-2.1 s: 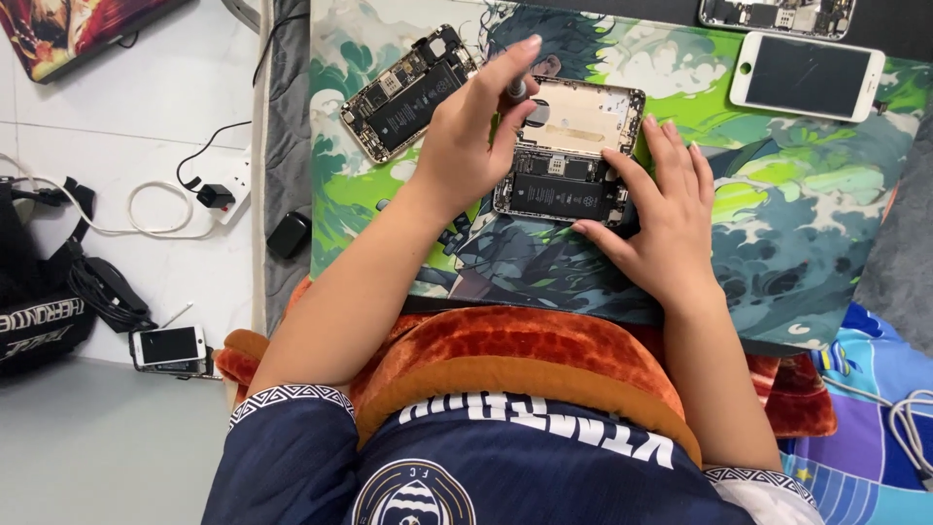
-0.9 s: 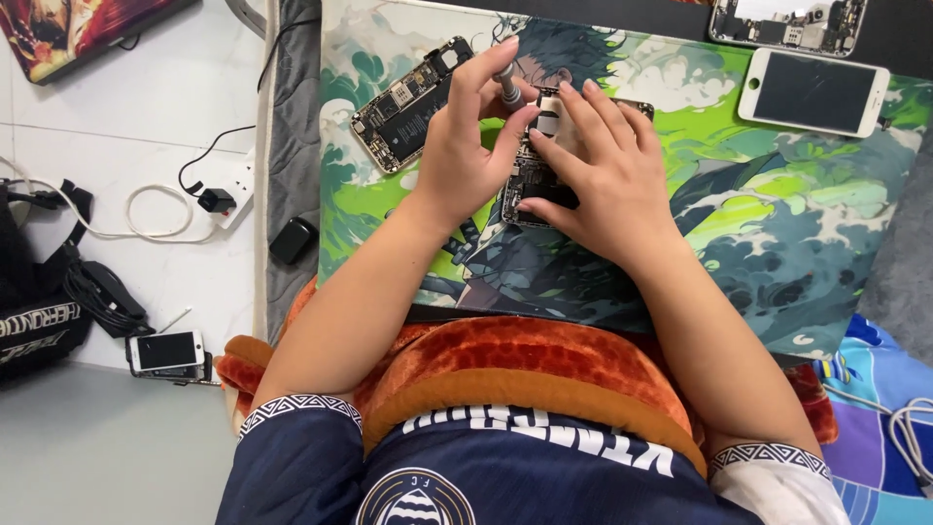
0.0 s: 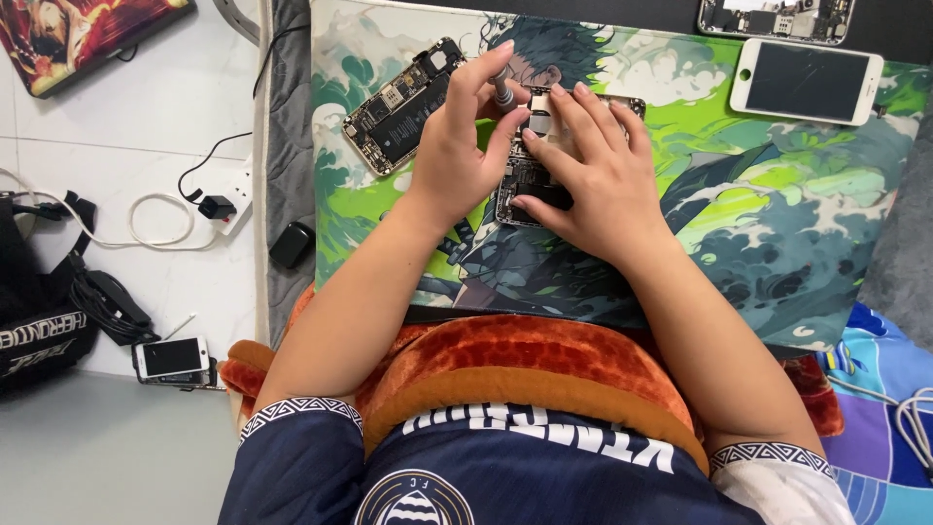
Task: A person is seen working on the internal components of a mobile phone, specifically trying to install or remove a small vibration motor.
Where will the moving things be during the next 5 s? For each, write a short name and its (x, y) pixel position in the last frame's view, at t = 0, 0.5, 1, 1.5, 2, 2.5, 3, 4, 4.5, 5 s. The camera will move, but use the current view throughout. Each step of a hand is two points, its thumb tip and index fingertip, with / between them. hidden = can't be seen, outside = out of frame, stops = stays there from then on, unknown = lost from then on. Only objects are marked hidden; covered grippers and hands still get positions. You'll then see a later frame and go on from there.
silver precision screwdriver: (503, 93) (499, 93) (498, 94) (514, 110) (510, 106) (505, 102) (494, 97) (481, 98) (472, 102) (486, 110)
left hand: (521, 118)/(506, 52) (518, 114)/(499, 51) (516, 115)/(498, 50) (526, 123)/(529, 72) (536, 143)/(560, 110) (523, 121)/(508, 60) (519, 112)/(491, 74) (506, 102)/(484, 76) (494, 109)/(476, 69) (505, 116)/(497, 90)
right hand: (520, 194)/(525, 132) (519, 195)/(526, 134) (519, 196)/(527, 135) (520, 195)/(527, 134) (522, 193)/(531, 137) (521, 196)/(534, 118) (518, 196)/(544, 113) (517, 198)/(530, 127) (512, 199)/(521, 105) (510, 197)/(527, 111)

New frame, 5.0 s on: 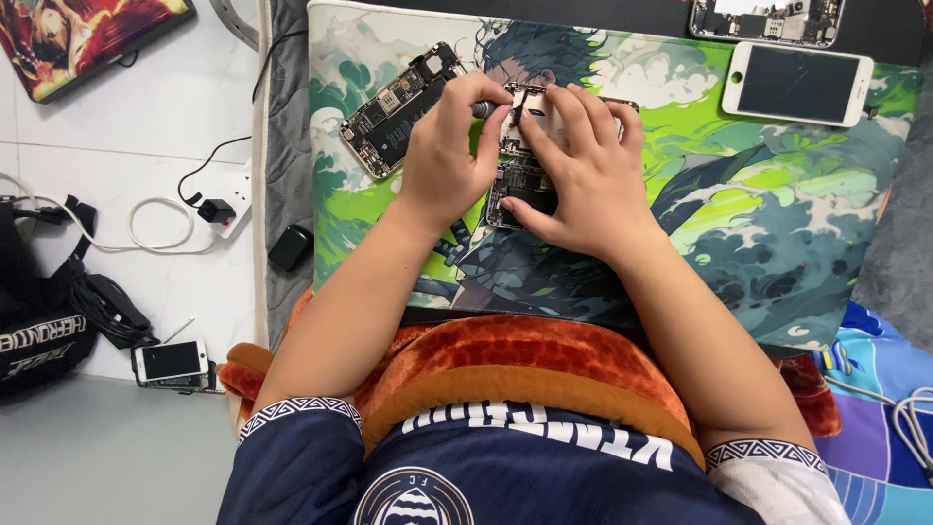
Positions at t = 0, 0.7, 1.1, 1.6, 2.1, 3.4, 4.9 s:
left hand: (502, 115)/(494, 89) (496, 113)/(484, 88) (504, 124)/(507, 108) (489, 107)/(476, 95) (497, 105)/(480, 94) (496, 106)/(476, 94) (496, 109)/(487, 94)

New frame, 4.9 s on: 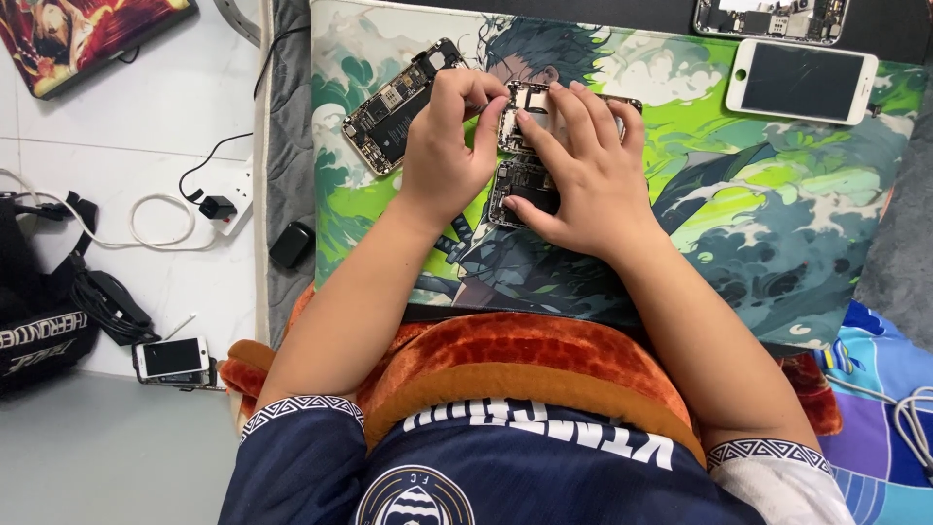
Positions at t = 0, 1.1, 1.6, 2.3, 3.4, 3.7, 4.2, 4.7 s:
silver precision screwdriver: (474, 108) hidden (464, 94) (479, 84) (480, 86) (486, 85) (511, 81) (505, 76)
left hand: (498, 105)/(490, 91) (501, 111)/(496, 99) (495, 97)/(450, 63) (507, 102)/(470, 45) (509, 104)/(476, 48) (509, 101)/(482, 46) (522, 102)/(514, 47) (521, 93)/(508, 43)
right hand: (508, 196)/(520, 108) (509, 194)/(521, 111) (509, 196)/(519, 124) (510, 196)/(518, 138) (509, 198)/(525, 136) (509, 196)/(518, 134) stops

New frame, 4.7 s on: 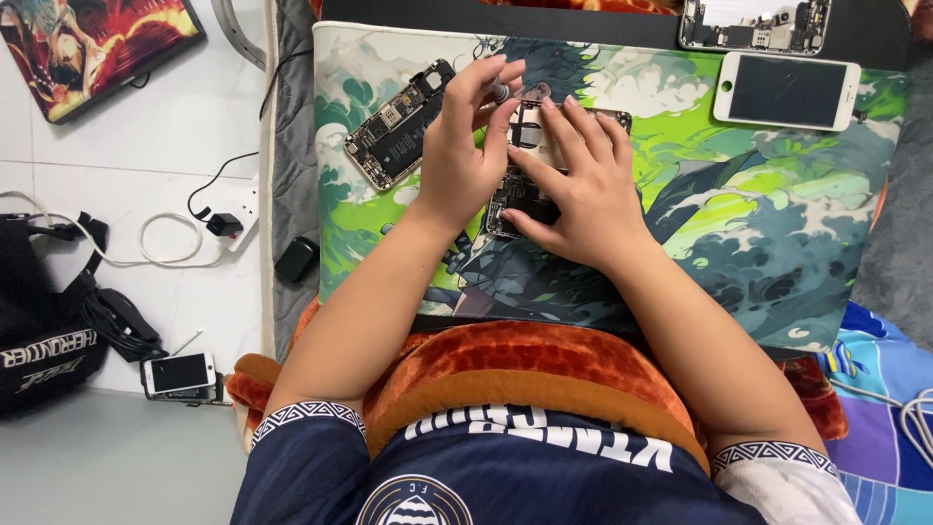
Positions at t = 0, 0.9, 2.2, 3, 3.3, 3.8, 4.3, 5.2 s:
silver precision screwdriver: (499, 93) (491, 114) (581, 110) (581, 118) (580, 116) (580, 116) (550, 124) (570, 122)
left hand: (515, 108)/(500, 63) (506, 129)/(492, 81) (544, 112)/(541, 83) (541, 127)/(537, 102) (540, 124)/(537, 100) (541, 123)/(535, 100) (540, 125)/(537, 104) (545, 121)/(532, 95)
right hand: (509, 207)/(513, 147) (508, 208)/(516, 139) (627, 116)/(619, 137) (648, 101)/(620, 146) (642, 106)/(622, 142) (638, 112)/(627, 140) (608, 134)/(606, 123) (603, 147)/(614, 131)

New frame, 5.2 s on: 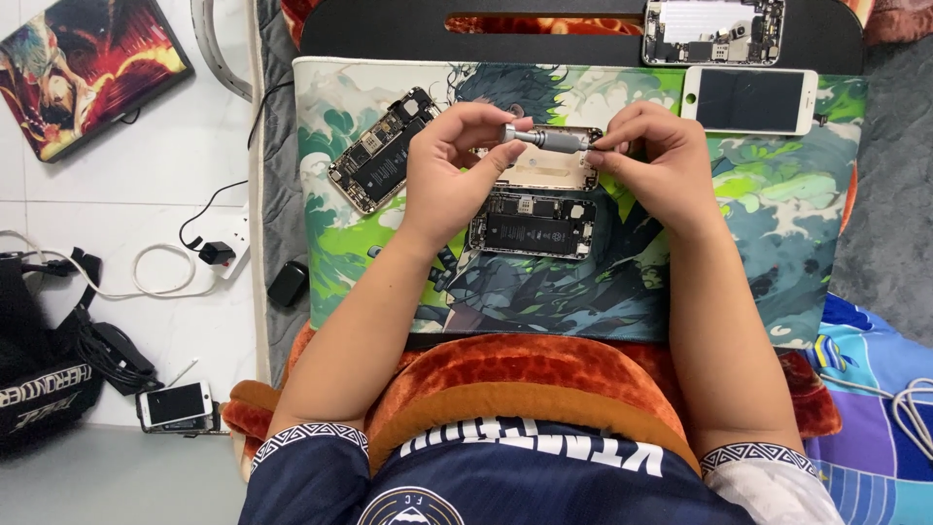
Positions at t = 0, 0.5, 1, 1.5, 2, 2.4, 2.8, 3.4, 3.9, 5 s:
right hand: (586, 161)/(596, 146) (604, 133)/(597, 167) (611, 124)/(601, 159) (604, 140)/(604, 162) (620, 121)/(592, 166) (590, 155)/(594, 152) (606, 136)/(601, 164) (614, 122)/(596, 162) (610, 133)/(599, 168) (647, 113)/(597, 164)

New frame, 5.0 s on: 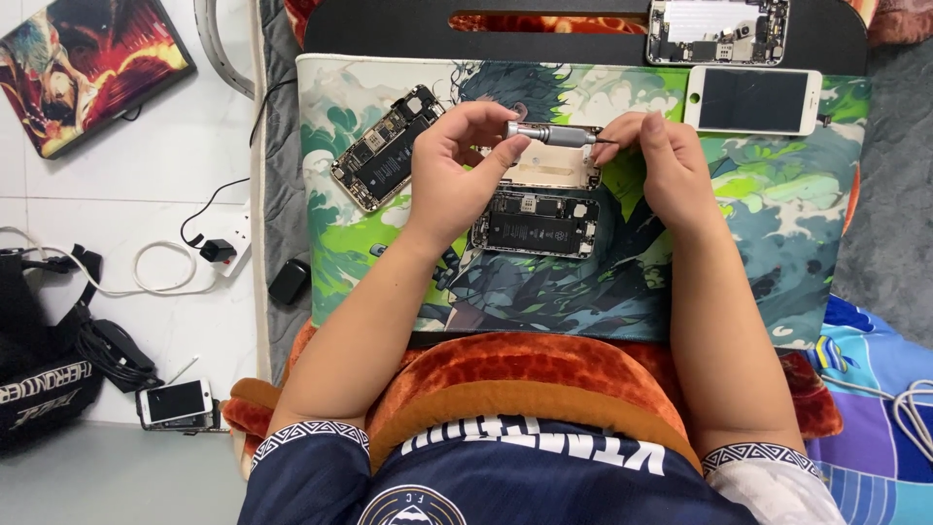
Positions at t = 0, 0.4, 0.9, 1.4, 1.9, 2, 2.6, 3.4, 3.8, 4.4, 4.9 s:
right hand: (650, 110)/(599, 161) (605, 136)/(598, 161) (586, 164)/(592, 152) (590, 157)/(597, 158) (600, 142)/(599, 163) (597, 146)/(599, 158) (595, 142)/(595, 155) (591, 140)/(591, 148) (596, 140)/(595, 150) (591, 148)/(593, 145) (589, 151)/(597, 152)

